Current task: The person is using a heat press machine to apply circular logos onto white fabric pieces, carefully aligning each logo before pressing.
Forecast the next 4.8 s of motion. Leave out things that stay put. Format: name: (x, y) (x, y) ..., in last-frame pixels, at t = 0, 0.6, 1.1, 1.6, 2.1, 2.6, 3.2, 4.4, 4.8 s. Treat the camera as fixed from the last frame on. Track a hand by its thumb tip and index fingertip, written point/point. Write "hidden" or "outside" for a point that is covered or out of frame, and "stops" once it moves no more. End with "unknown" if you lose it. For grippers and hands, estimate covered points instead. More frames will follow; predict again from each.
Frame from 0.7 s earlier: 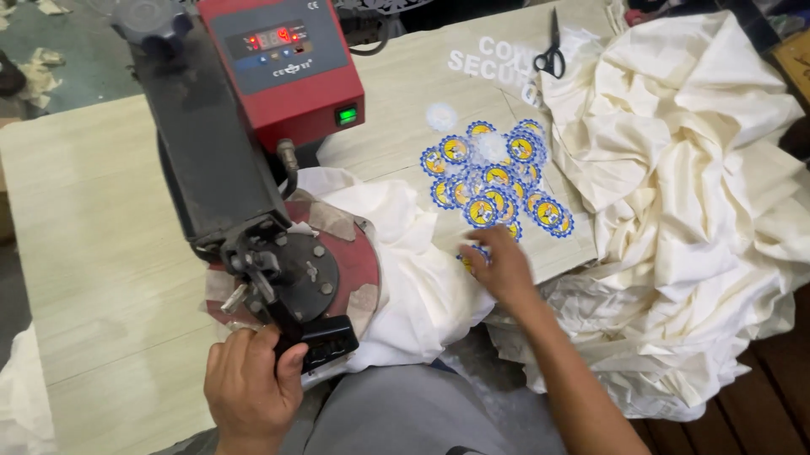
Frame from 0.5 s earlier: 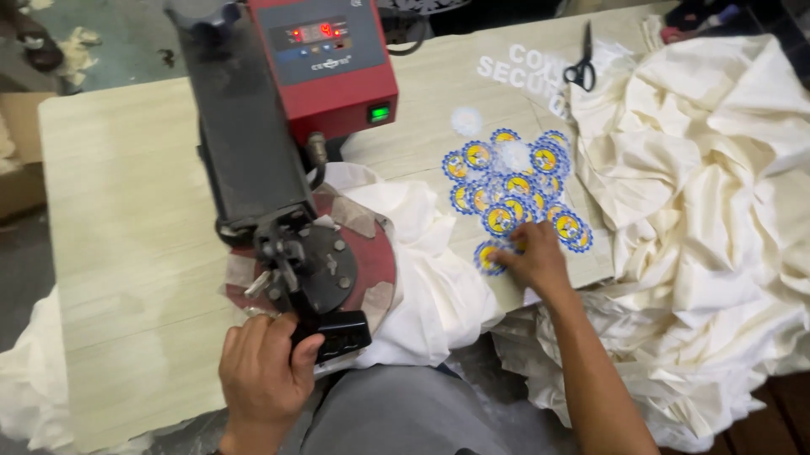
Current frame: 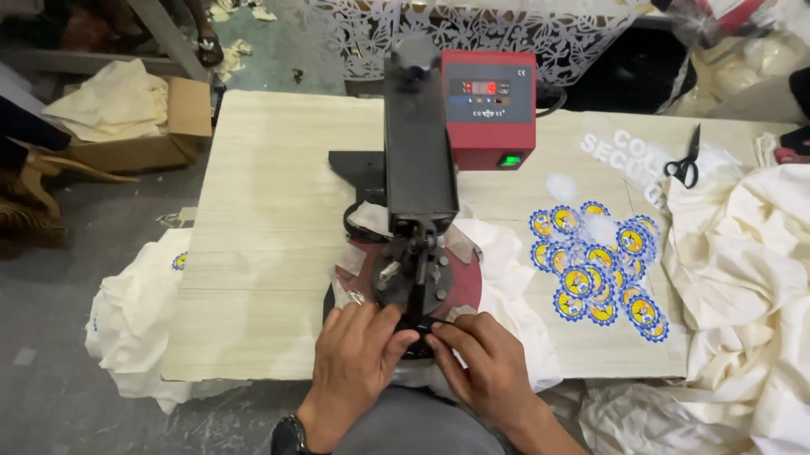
red and black heat press swing head with handle: (423, 230) (428, 230) (425, 233) (418, 235) (417, 226) (417, 207) (439, 203) (415, 211) (486, 170)
left hand: (413, 338)/(397, 313) (403, 342)/(395, 320) (398, 336)/(390, 318) (403, 339)/(393, 321) (416, 327)/(387, 327) (406, 339)/(385, 317) (399, 338)/(383, 320) outside/(366, 303) (265, 108)/(305, 123)
right hand: (433, 339)/(437, 328) (489, 196)/(496, 174) (485, 128)/(493, 97) (486, 133)/(496, 104) (493, 130)/(497, 100) (502, 122)/(493, 99) (500, 133)/(490, 104) (437, 366)/(490, 300) unknown

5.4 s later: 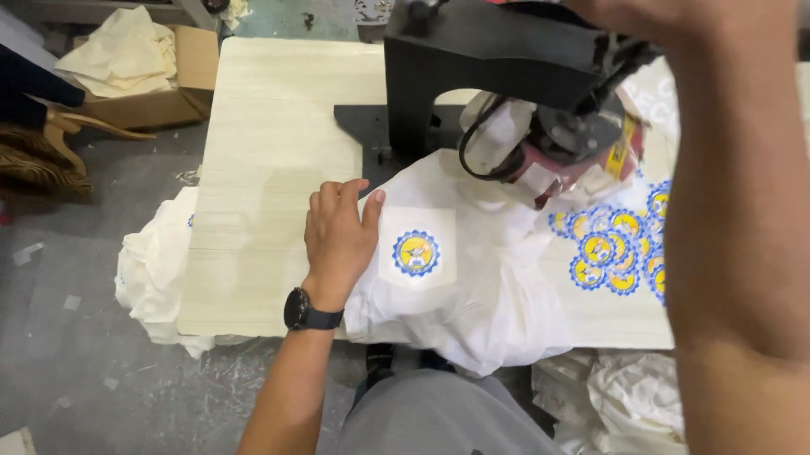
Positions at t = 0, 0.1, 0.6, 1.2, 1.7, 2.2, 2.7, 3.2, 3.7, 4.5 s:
red and black heat press swing head with handle: (589, 82) (583, 63) outside stops
white garment with round logo on pocket: (456, 265) (456, 265) (446, 265) (340, 333) outside (94, 252) (187, 241) (173, 243) hidden hidden
left hand: (377, 191)/(366, 188) (383, 177)/(363, 179) (373, 176)/(366, 184) (221, 333)/(222, 324) outside (79, 254)/(68, 252) (209, 293)/(212, 283) (264, 256)/(264, 248) (636, 424)/(635, 406) outside/(762, 252)
right hand: (484, 30)/outside outside (482, 216)/(496, 208) (443, 317)/(432, 299) (75, 393)/(91, 391) (160, 195)/(168, 191) (103, 304)/(107, 304) (336, 302)/(348, 280) outside (658, 429)/(625, 389)

